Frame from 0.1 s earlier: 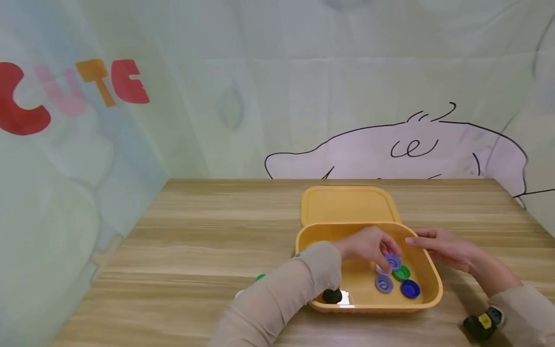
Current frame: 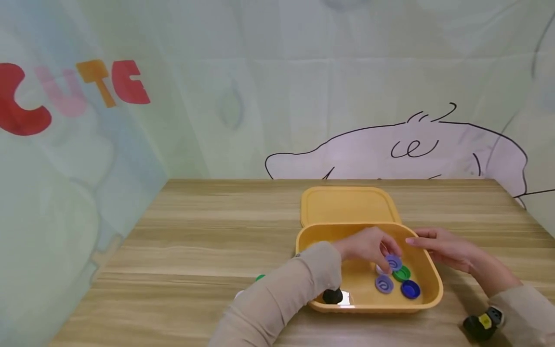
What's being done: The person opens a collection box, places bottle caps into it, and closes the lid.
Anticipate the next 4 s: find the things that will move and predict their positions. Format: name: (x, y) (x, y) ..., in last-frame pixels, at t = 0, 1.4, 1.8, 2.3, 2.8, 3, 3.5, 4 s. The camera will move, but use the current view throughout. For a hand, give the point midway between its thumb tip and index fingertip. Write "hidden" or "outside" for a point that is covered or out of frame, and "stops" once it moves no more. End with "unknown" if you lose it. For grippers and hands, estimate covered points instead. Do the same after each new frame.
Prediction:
left hand: (383, 263) (379, 257) (353, 250) (314, 252) (289, 256) (277, 256) (258, 260) (251, 269)

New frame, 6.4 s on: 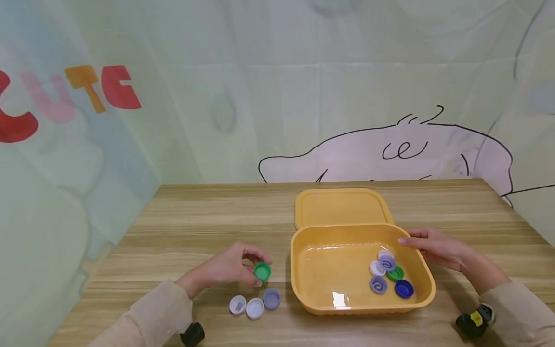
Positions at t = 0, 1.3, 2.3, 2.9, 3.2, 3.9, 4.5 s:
green bottle cap: (262, 272) (272, 256) (288, 253) (301, 252) (309, 252) (324, 252) (338, 249)
left hand: (256, 273) (266, 258) (282, 254) (295, 254) (302, 254) (317, 254) (331, 251)

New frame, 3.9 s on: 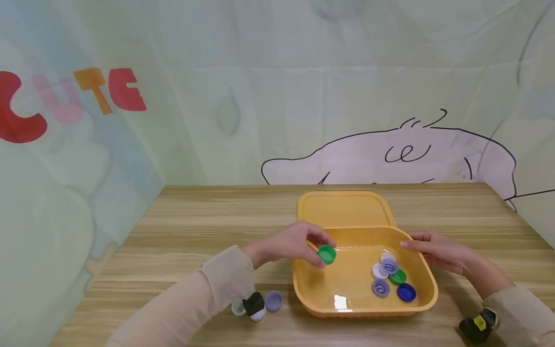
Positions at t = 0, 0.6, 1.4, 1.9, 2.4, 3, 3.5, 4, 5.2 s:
green bottle cap: (326, 254) (341, 251) (350, 249) (360, 249) (376, 253) (387, 256) (384, 254) (368, 260) (366, 270)
left hand: (319, 256) (333, 253) (342, 252) (353, 251) (367, 255) (377, 257) (375, 255) (359, 262) (360, 265)

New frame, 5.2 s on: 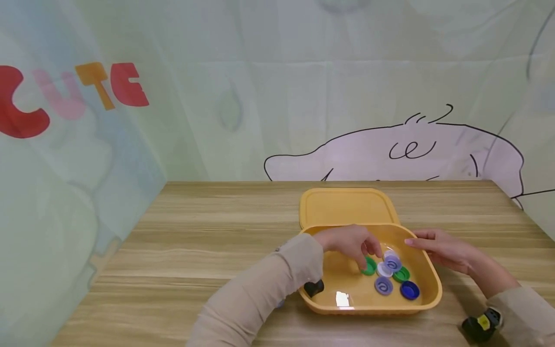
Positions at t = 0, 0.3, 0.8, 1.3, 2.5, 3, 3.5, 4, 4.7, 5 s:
left hand: (362, 262) (363, 266) (360, 271) (353, 281) (297, 289) (265, 299) (244, 296) (242, 304) stops

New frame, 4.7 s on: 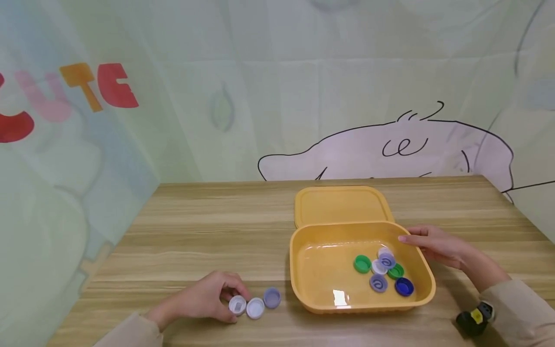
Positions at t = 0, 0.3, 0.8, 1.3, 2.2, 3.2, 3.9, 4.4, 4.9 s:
white bottle cap with printed code: (238, 305) (238, 304) (243, 298) (250, 291) (262, 274) (280, 262) (301, 249) (318, 247) (333, 252)
left hand: (235, 309) (236, 308) (239, 303) (245, 296) (259, 278) (276, 265) (296, 254) (312, 251) (326, 255)

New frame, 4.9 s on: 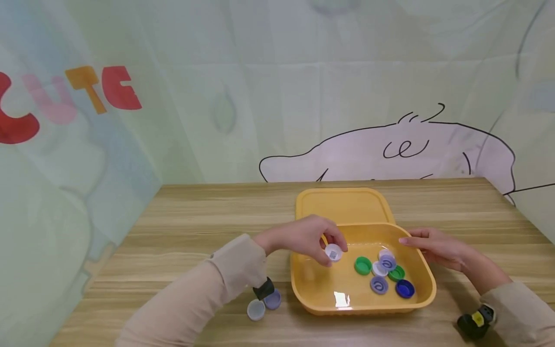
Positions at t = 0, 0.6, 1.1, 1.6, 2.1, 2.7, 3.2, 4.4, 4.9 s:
white bottle cap with printed code: (333, 253) (349, 257) (352, 268) (348, 276) stops
left hand: (326, 256) (341, 262) (343, 271) (338, 275) (339, 275) (333, 275) (303, 277) (266, 291) (268, 298)

